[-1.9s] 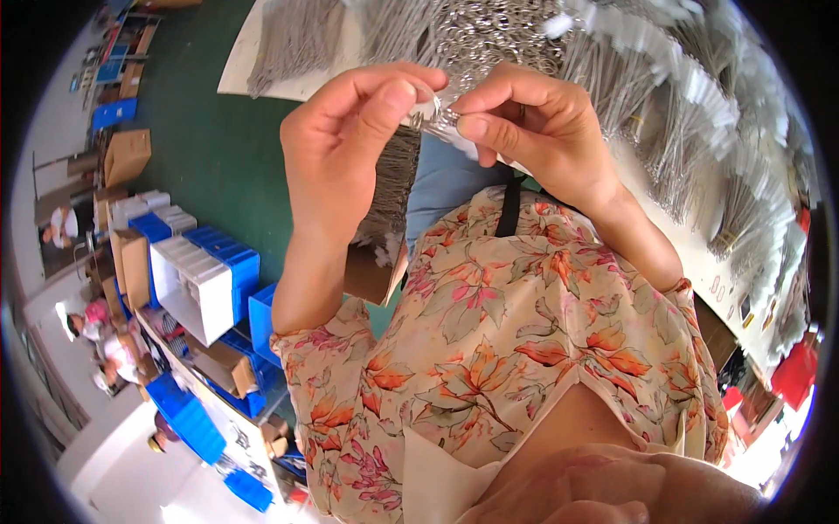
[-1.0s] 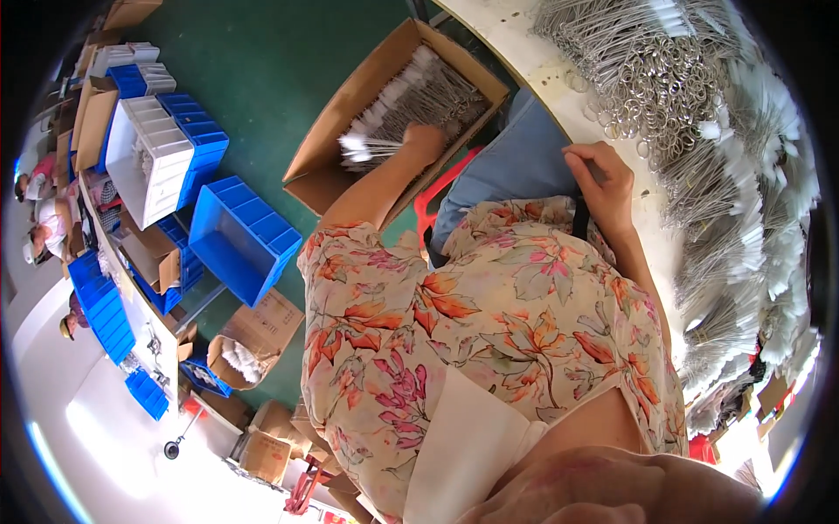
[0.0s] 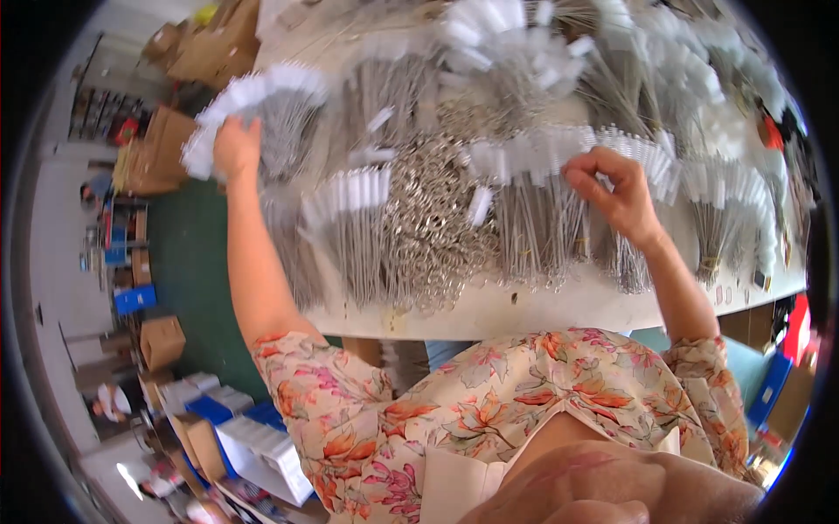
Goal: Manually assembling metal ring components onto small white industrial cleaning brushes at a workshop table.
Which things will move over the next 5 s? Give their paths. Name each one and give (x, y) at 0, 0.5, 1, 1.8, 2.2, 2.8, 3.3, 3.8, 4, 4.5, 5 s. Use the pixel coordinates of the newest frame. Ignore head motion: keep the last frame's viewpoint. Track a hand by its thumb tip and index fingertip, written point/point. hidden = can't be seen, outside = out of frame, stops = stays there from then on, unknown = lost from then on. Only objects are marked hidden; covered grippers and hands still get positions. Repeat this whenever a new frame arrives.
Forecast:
bunch of white wire brushes: hidden hidden (173, 74) hidden hidden (239, 99) (284, 239) (334, 195) (559, 116) (551, 312) (575, 337)
left hand: (253, 122)/(241, 125) (246, 129)/(237, 135) (205, 95)/(208, 99) (322, 120)/(321, 129) (315, 120)/(315, 125) (254, 119)/(259, 109) (298, 271)/(313, 266) (382, 254)/(394, 240) (515, 202)/(517, 177) (557, 288)/(562, 282) (541, 342)/(539, 326)
right hand: (571, 177)/(566, 171) (549, 39)/(549, 43) outside (640, 76)/(641, 72) (606, 66)/(609, 64) (627, 31)/(628, 36) (644, 62)/(649, 63) (650, 18)/(641, 26) (565, 123)/(539, 127) (577, 217)/(551, 221) (560, 334)/(561, 329)

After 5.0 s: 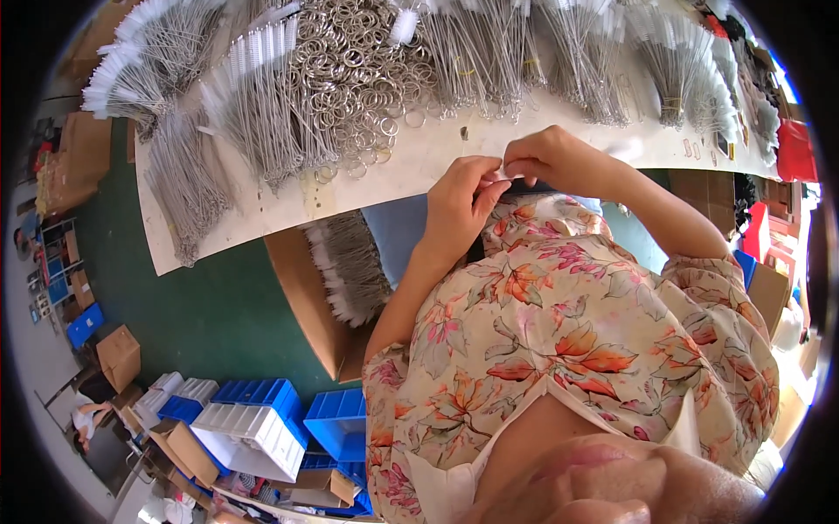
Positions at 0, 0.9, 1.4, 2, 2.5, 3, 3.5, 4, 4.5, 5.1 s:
bunch of white wire brushes: (537, 170) (529, 143) (534, 144) (531, 140) (481, 121) (462, 127) (461, 126) (458, 125) (460, 129) (470, 141)
metal ring: hidden (436, 131) (436, 157) (438, 163) (426, 140) (414, 135) (404, 130) (407, 127) (407, 131) (429, 149)
left hand: (501, 179)/(495, 160) (427, 118)/(442, 117) (437, 140)/(445, 124) (441, 154)/(435, 121) (435, 146)/(412, 104) (424, 141)/(415, 96) (415, 131)/(403, 93) (412, 135)/(403, 96) (415, 134)/(403, 98) (439, 148)/(424, 112)
right hand: (519, 171)/(519, 167) (490, 147)/(479, 141) (482, 167)/(474, 159) (478, 170)/(470, 156) (473, 104)/(456, 115) (447, 115)/(444, 122) (447, 110)/(439, 127) (446, 107)/(438, 123) (442, 107)/(434, 118) (461, 129)/(458, 142)

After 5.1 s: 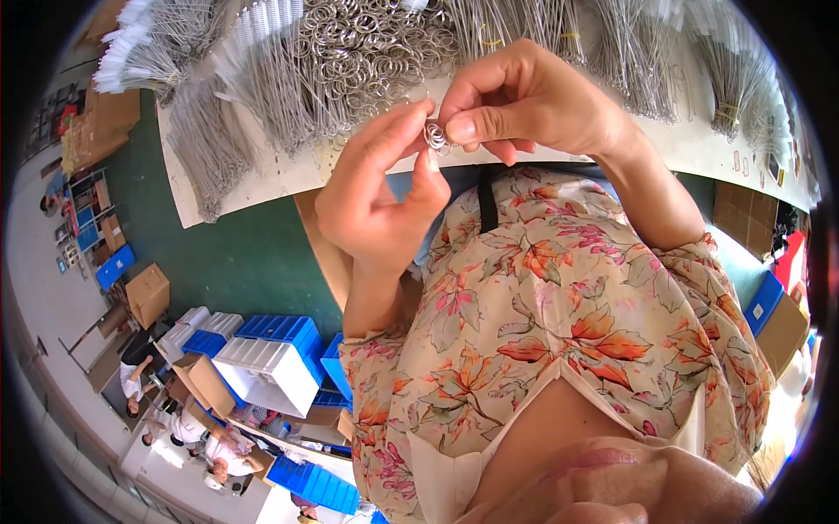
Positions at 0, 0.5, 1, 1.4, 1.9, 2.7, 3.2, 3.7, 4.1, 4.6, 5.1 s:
bunch of white wire brushes: (472, 136) (471, 143) (489, 127) (560, 132) (572, 127) (551, 130) stops
metal ring: (433, 135) (429, 135) (418, 128) hidden hidden (490, 144) stops
bunch of white wire brushes: hidden hidden hidden hidden hidden hidden hidden hidden hidden (218, 54) (116, 114)
left hand: (432, 146)/(413, 110) (424, 153)/(414, 113) (426, 141)/(416, 105) (167, 164)/(168, 163) (196, 145)/(196, 151) (252, 81)/(247, 84) (252, 82)/(246, 89) (224, 88)/(222, 93) (210, 78)/(214, 80) (223, 81)/(228, 84) (145, 123)/(148, 111)
right hand: (452, 133)/(454, 142) (445, 134)/(439, 132) (465, 138)/(464, 136) (501, 147)/(489, 137) (500, 143)/(492, 134) outside (668, 52)/(668, 50) unknown

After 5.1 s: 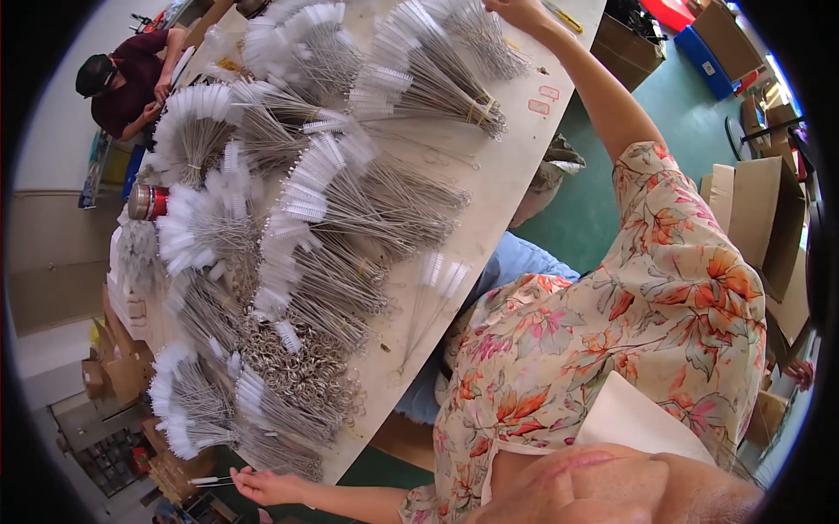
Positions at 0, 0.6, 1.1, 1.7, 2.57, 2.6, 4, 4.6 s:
bunch of white wire brushes: (430, 301) (430, 301) (430, 301) (430, 301) (422, 290) (420, 291) (377, 365) (368, 383)
metal ring: (395, 376) (395, 376) (395, 376) (395, 376) (389, 361) (389, 361) (331, 390) (310, 405)
bunch of white wire brushes: (216, 481) (265, 418) (282, 350) (336, 353) (530, 153) (523, 166) (353, 356) (347, 377)
left hand: (240, 478)/(235, 471) (286, 420)/(289, 404) (308, 327)/(298, 323) (351, 375)/(250, 385) (398, 354)/(391, 362) (394, 354)/(389, 362) (347, 384)/(312, 378) (314, 393)/(292, 381)
right hand: (470, 12)/(480, 13) outside (300, 350)/(281, 340) (329, 352)/(342, 356) (477, 182)/(480, 178) (474, 197)/(474, 195) (337, 364)/(348, 367) (329, 381)/(330, 377)

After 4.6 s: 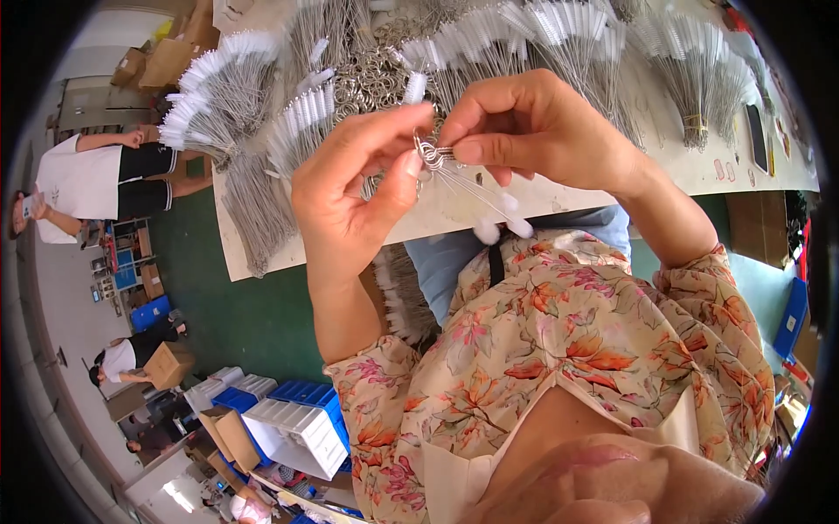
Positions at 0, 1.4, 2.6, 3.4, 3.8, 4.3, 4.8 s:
bunch of white wire brushes: (475, 199) (325, 228) hidden hidden hidden hidden hidden
metal ring: (425, 151) (277, 202) hidden hidden hidden hidden hidden
left hand: (419, 150)/(417, 114) (252, 206)/(268, 188) (431, 276)/(432, 271) (223, 93)/(217, 91) (185, 58)/(189, 52) (286, 59)/(287, 70) (256, 69)/(261, 76)
right hand: (459, 154)/(454, 153) (331, 207)/(329, 197) (435, 239)/(433, 236) (578, 43)/(575, 44) outside (435, 46)/(436, 47) (414, 46)/(404, 43)

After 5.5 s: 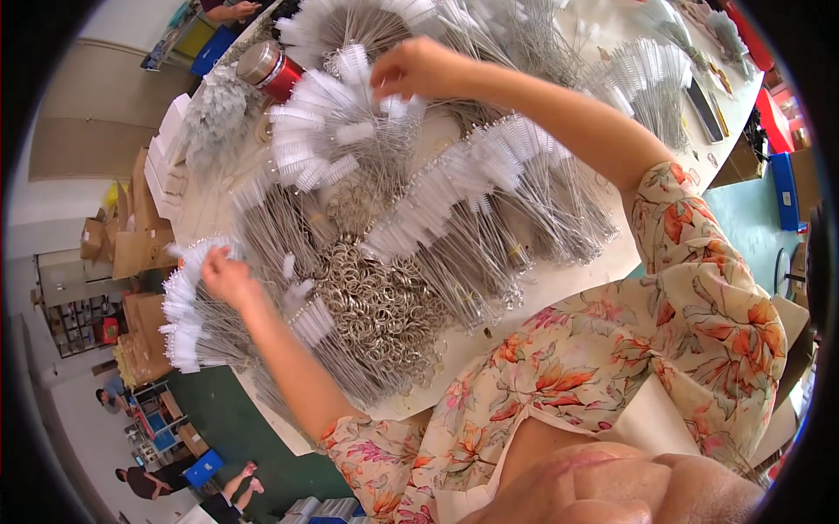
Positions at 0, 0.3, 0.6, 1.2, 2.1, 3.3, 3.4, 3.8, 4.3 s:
bunch of white wire brushes: (190, 255) (166, 307) (233, 348) (291, 404) (323, 407) (339, 336) (366, 377) (442, 308) (475, 359)
left hand: (215, 249)/(219, 251) (180, 300)/(183, 295) (265, 356)/(266, 345) (307, 412)/(311, 390) (348, 416)/(355, 397) (367, 337)/(356, 326) (371, 346)/(361, 346) (436, 330)/(415, 331) (477, 369)/(458, 359)
right hand: (385, 92)/(385, 86) (443, 69)/(444, 63) (443, 49)/(448, 47) (526, 4)/outside (345, 79)/(353, 71) (360, 361)/(351, 352) (378, 343)/(361, 332) (412, 280)/(408, 294) (471, 360)/(481, 363)

